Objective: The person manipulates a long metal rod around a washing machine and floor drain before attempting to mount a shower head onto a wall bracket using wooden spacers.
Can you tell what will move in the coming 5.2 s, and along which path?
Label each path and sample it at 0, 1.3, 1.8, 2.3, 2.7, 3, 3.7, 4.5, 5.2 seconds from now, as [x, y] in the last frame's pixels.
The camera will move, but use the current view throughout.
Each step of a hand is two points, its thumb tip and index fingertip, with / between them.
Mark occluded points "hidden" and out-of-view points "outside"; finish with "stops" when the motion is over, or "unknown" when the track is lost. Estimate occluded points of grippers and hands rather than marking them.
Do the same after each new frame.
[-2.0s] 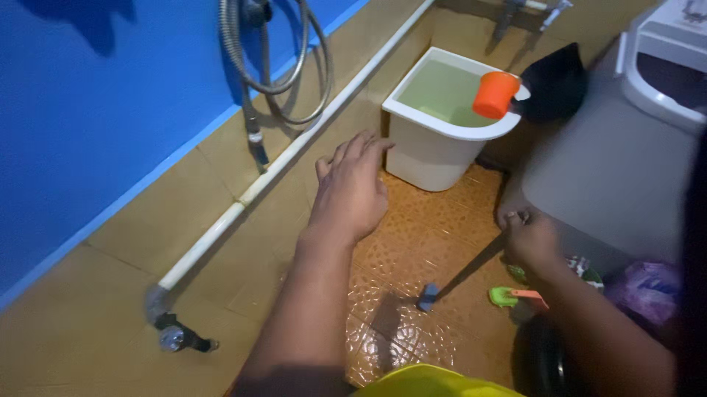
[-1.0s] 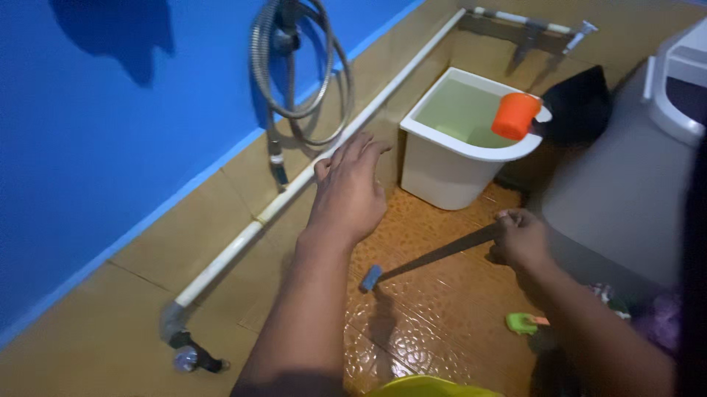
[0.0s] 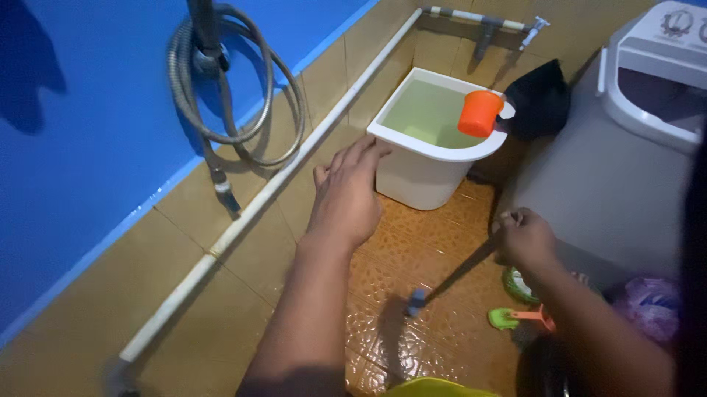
long-handled scrub brush with blue head: [463, 268] [462, 265] [484, 270] [429, 220] [416, 209] [445, 223] [486, 272] [416, 207] [500, 282]
left hand: [362, 198]/[386, 150] [380, 161]/[398, 126] [402, 159]/[421, 124] [366, 132]/[386, 97] [365, 129]/[385, 93] [395, 140]/[413, 105] [417, 149]/[437, 115] [383, 135]/[401, 99] [434, 152]/[454, 121]
right hand: [502, 214]/[502, 221] [509, 225]/[513, 233] [525, 223]/[529, 229] [475, 186]/[475, 192] [472, 178]/[470, 188] [500, 193]/[498, 199] [522, 225]/[531, 230] [489, 186]/[485, 194] [542, 238]/[550, 246]

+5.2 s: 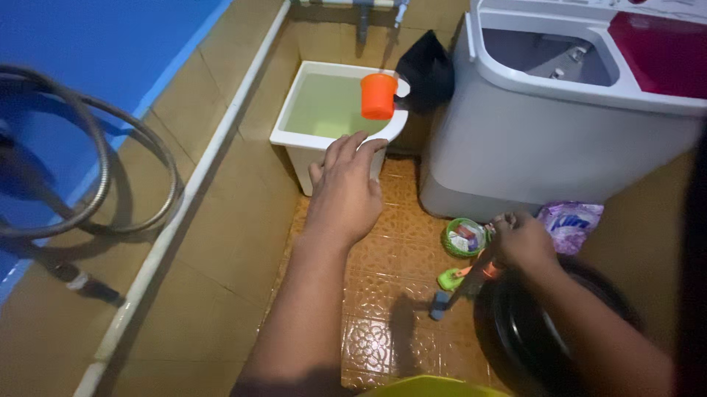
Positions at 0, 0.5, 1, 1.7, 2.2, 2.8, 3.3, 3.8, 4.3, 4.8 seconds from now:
long-handled scrub brush with blue head: [472, 277] [445, 256] [377, 233] [440, 259] [465, 282] [389, 233] [385, 235] [457, 273] [487, 294] [414, 238]
left hand: [367, 184]/[379, 142] [355, 158]/[370, 116] [319, 141]/[335, 103] [354, 155]/[365, 114] [373, 162]/[385, 124] [316, 137]/[329, 98] [317, 139]/[330, 99] [372, 154]/[385, 120] [393, 171]/[408, 131] [340, 135]/[356, 101]
right hand: [497, 221]/[505, 224] [480, 216]/[486, 222] [428, 200]/[433, 207] [470, 217]/[475, 222] [480, 227]/[486, 232] [422, 197]/[423, 206] [432, 205]/[431, 214] [486, 221]/[492, 226] [504, 238]/[511, 242] [451, 202]/[447, 206]

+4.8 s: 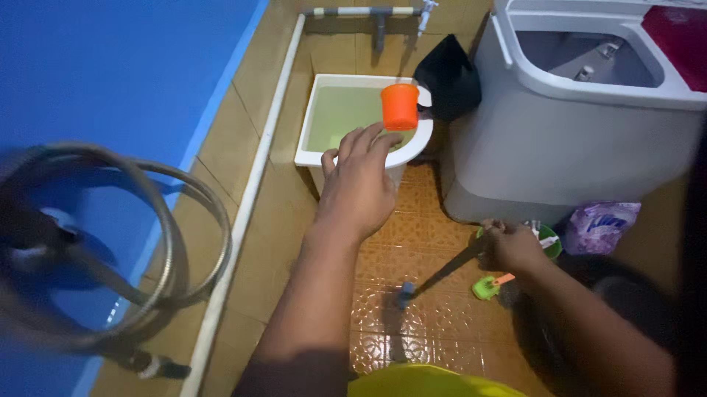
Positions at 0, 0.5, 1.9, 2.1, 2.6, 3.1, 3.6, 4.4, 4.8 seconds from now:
long-handled scrub brush with blue head: [451, 266] [420, 232] [445, 220] [413, 204] [416, 192] [468, 210] [459, 214] [406, 187] [433, 192]
left hand: [379, 177]/[394, 139] [370, 161]/[386, 119] [391, 143]/[400, 92] [369, 129]/[376, 78] [368, 127]/[374, 78] [409, 124]/[416, 78] [412, 125]/[420, 80] [373, 118]/[378, 75] [384, 114]/[389, 70]
right hand: [488, 226]/[484, 229] [477, 192]/[475, 201] [488, 171]/[482, 176] [461, 157]/[462, 167] [467, 145]/[466, 156] [494, 162]/[500, 170] [485, 165]/[488, 172] [450, 149]/[451, 157] [466, 152]/[468, 160]

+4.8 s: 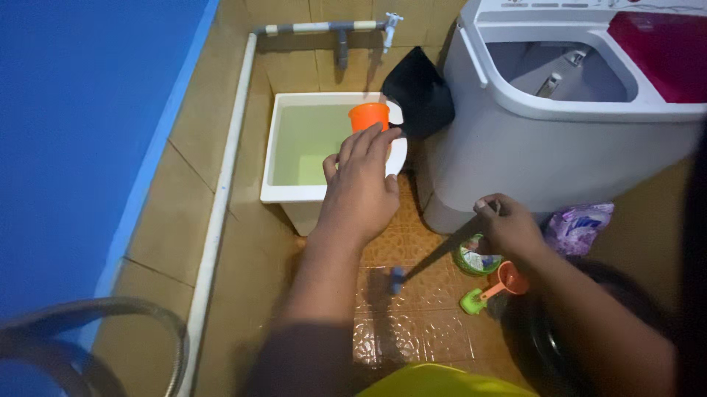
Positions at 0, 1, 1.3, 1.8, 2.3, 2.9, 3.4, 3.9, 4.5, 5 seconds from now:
long-handled scrub brush with blue head: [442, 249] [392, 237] [387, 219] [426, 219] [436, 222] [371, 220] [399, 216] [460, 235] [394, 233] [386, 224]
left hand: [388, 182]/[392, 130] [345, 165]/[348, 114] [347, 161]/[345, 108] [357, 161]/[357, 114] [345, 159]/[345, 111] [313, 169]/[306, 118] [336, 168]/[329, 115] [357, 176]/[354, 125] [316, 174]/[309, 124] [333, 171]/[330, 121]
right hand: [477, 204]/[478, 210] [429, 189]/[428, 197] [429, 178]/[429, 187] [451, 167]/[453, 173] [450, 171]/[452, 176] [408, 171]/[410, 174] [434, 162]/[434, 169] [475, 184]/[477, 189] [433, 184]/[434, 192] [434, 166]/[432, 173]

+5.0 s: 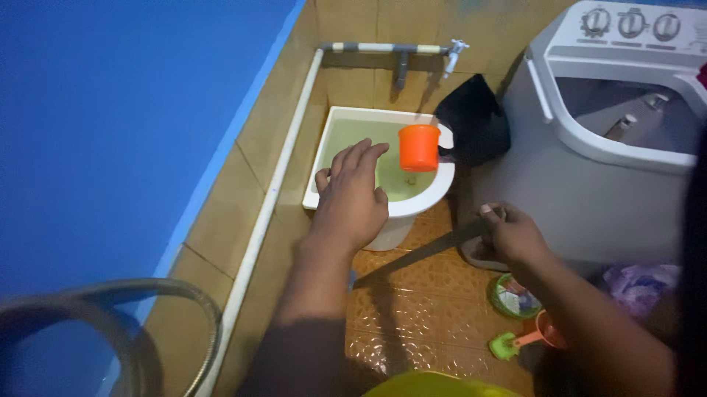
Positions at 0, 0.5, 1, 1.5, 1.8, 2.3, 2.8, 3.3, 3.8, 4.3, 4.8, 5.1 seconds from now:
long-handled scrub brush with blue head: [418, 255] [492, 267] [467, 250] [433, 243] [472, 263] [540, 301] [518, 263] [503, 213] [514, 238] [509, 244] [511, 246] [515, 249]
left hand: [376, 196]/[381, 145] [407, 194]/[414, 148] [382, 178]/[391, 129] [381, 185]/[385, 134] [416, 208]/[423, 155] [468, 230]/[481, 180] [449, 171]/[479, 130] [458, 131]/[504, 89] [457, 132]/[497, 92] [459, 150]/[494, 106] [462, 158]/[496, 114] [463, 159]/[497, 113]
right hand: [480, 204]/[475, 211] [522, 222]/[521, 227] [502, 207]/[504, 213] [496, 202]/[494, 209] [530, 219]/[523, 222] [585, 257]/[587, 258] [583, 223]/[587, 227] [580, 196]/[577, 203] [573, 208]/[575, 214] [577, 216]/[585, 220] [581, 214]/[580, 221] [583, 221]/[579, 228]

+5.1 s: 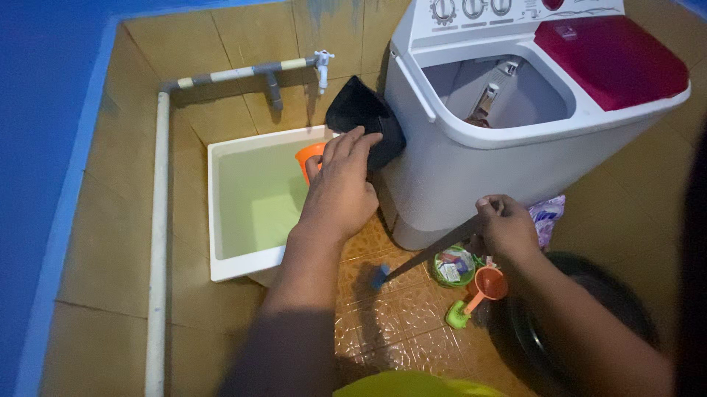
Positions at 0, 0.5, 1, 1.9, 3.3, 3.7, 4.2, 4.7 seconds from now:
left hand: [360, 190]/[374, 136] [360, 191]/[378, 138] [364, 195]/[380, 144] [364, 197]/[381, 145] [366, 204]/[379, 152] [365, 205]/[379, 153] [368, 206]/[381, 155] [376, 208]/[386, 156]

